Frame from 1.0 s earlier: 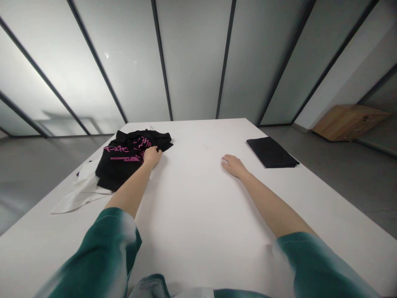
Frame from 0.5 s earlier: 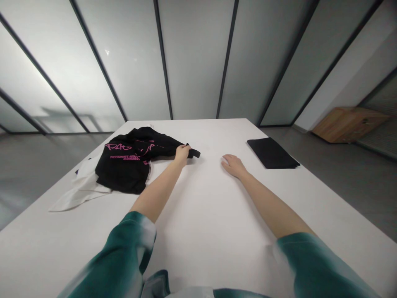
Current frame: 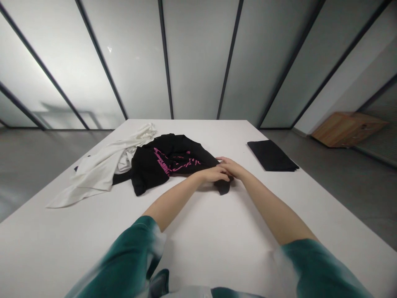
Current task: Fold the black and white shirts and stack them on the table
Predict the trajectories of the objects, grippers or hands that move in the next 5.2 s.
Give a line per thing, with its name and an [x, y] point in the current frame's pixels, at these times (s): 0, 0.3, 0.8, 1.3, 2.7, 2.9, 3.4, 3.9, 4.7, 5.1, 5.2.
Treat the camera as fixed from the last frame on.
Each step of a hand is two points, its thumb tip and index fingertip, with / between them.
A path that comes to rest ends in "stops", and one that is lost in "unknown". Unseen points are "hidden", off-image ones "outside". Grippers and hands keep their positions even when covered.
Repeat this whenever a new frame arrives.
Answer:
black T-shirt with pink lettering: [172, 161] [175, 154] [204, 160] [208, 169] [204, 169] [204, 162] [201, 166] [201, 167] [204, 160] stops
right hand: [217, 165]/[213, 160] [228, 162]/[224, 162] [238, 143]/[241, 137] [217, 165]/[223, 162] [231, 143]/[234, 141] [233, 127]/[237, 122] [226, 157]/[224, 158] [225, 168]/[228, 169] [232, 156]/[235, 149] [229, 163]/[232, 152] [227, 163]/[229, 151]

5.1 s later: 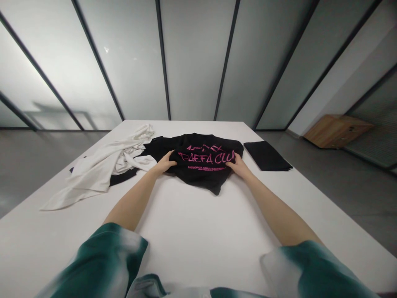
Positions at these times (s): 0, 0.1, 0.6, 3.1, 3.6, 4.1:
black T-shirt with pink lettering: [202, 160] [202, 160] [201, 157] [204, 168] stops
left hand: [176, 163]/[178, 151] [176, 162]/[178, 150] [157, 144]/[155, 138] [183, 163]/[179, 162] [182, 163]/[177, 162] [186, 167]/[183, 159]
right hand: [226, 163]/[229, 152] [224, 163]/[226, 152] [243, 144]/[244, 140] [265, 143]/[272, 143] [262, 147]/[261, 146] [274, 147]/[272, 146]

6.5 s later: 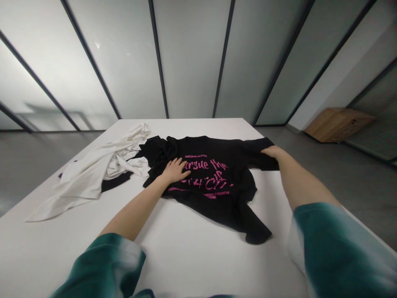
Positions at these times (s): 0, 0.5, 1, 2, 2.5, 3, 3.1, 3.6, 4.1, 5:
right hand: [261, 152]/[263, 151] [264, 143]/[267, 145] [269, 146]/[270, 146] [215, 153]/[214, 151] [233, 162]/[235, 154] [248, 162]/[249, 158] [249, 162]/[251, 159] [236, 166]/[230, 159] [233, 159]/[230, 159] [225, 167]/[224, 164]

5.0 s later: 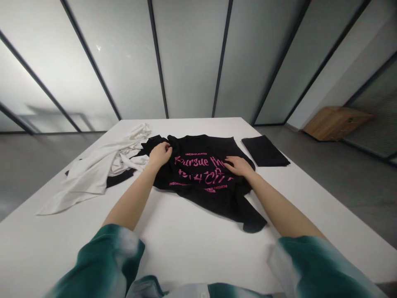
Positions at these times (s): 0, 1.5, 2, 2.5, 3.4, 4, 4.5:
left hand: [170, 150]/[170, 148] [137, 139]/[132, 134] [170, 137]/[170, 127] [196, 161]/[199, 149] [174, 150]/[175, 149] [174, 144]/[168, 140] [173, 170]/[173, 162]
right hand: [224, 164]/[223, 161] [224, 164]/[223, 161] [224, 164]/[223, 161] [223, 164]/[222, 161] [234, 151]/[232, 151] [228, 142]/[233, 134] [225, 171]/[232, 161]

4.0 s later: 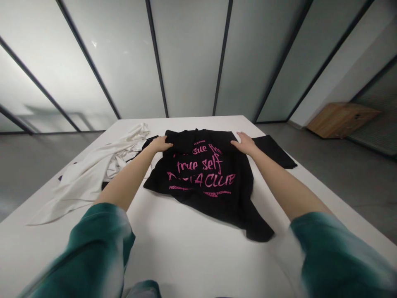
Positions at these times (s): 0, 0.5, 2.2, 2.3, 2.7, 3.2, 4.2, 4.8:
black T-shirt with pink lettering: [202, 171] [203, 171] [202, 166] [201, 165] [201, 165] [201, 165] [200, 161] [202, 160]
left hand: [173, 145]/[167, 141] [172, 173]/[173, 165] [157, 166]/[155, 150] [161, 173]/[161, 152] [167, 174]/[164, 153] [165, 166]/[159, 157] [160, 159]/[161, 159] [166, 172]/[166, 169]
right hand: [231, 142]/[235, 134] [227, 174]/[235, 162] unknown

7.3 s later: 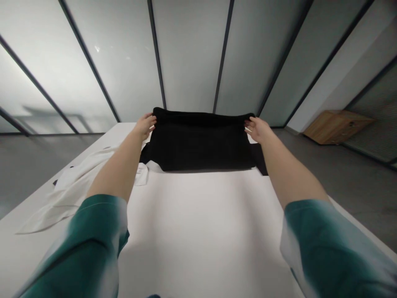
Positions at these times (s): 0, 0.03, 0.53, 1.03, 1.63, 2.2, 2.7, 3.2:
black T-shirt with pink lettering: [202, 142] [202, 142] [201, 149] [200, 150] [200, 153] [198, 170] [198, 169] [203, 172]
left hand: [158, 122]/[157, 119] [160, 123]/[159, 119] [165, 156]/[161, 152] [167, 151]/[166, 151] [160, 161]/[160, 159] [148, 172]/[137, 178] [169, 172]/[166, 166] [169, 174]/[167, 170]
right hand: [246, 122]/[245, 121] [243, 122]/[243, 121] [240, 156]/[242, 153] [239, 155]/[240, 156] [245, 158]/[250, 161] [248, 178]/[259, 185] [235, 163]/[230, 153] unknown

